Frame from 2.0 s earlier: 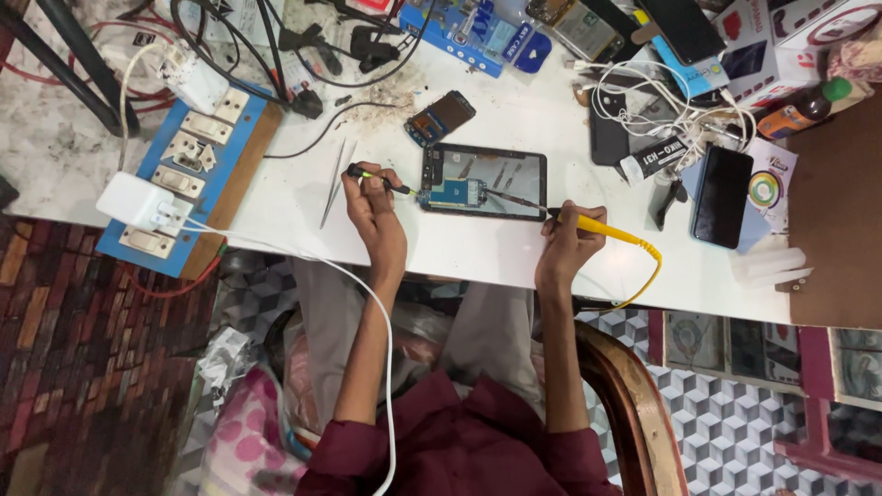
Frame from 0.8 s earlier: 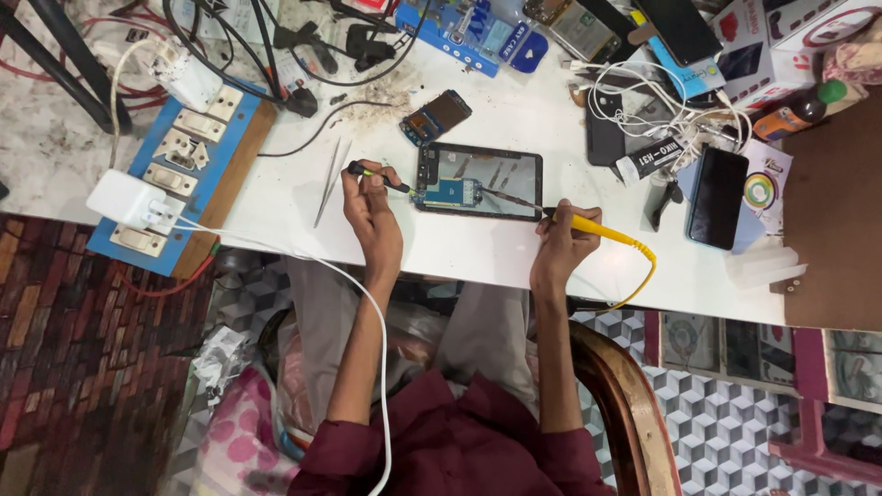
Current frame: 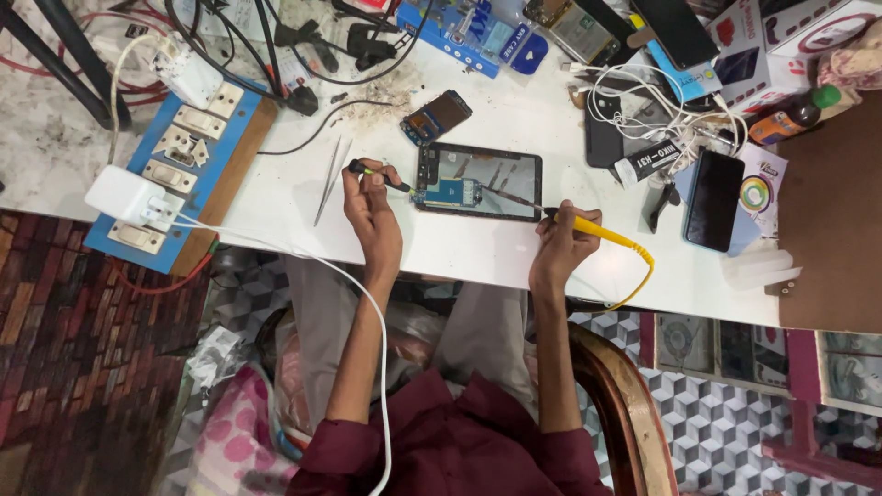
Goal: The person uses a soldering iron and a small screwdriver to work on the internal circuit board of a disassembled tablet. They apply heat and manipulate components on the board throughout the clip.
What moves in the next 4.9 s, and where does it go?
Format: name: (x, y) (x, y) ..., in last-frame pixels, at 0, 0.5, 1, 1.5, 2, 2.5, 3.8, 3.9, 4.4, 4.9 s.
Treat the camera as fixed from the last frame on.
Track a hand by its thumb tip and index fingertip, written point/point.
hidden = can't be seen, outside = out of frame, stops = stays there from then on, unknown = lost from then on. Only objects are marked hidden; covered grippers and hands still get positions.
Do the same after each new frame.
yellow soldering iron: (572, 222) (572, 220) (570, 219) (572, 218) (573, 217) (575, 219) (584, 204) (584, 206) (578, 211) (573, 210)
right hand: (569, 201)/(571, 217) (568, 201)/(570, 217) (565, 199)/(569, 214) (562, 199)/(570, 213) (564, 199)/(571, 213) (566, 199)/(571, 213) (577, 197)/(577, 194) (580, 197)/(574, 193) (572, 193)/(572, 208) (566, 189)/(569, 205)

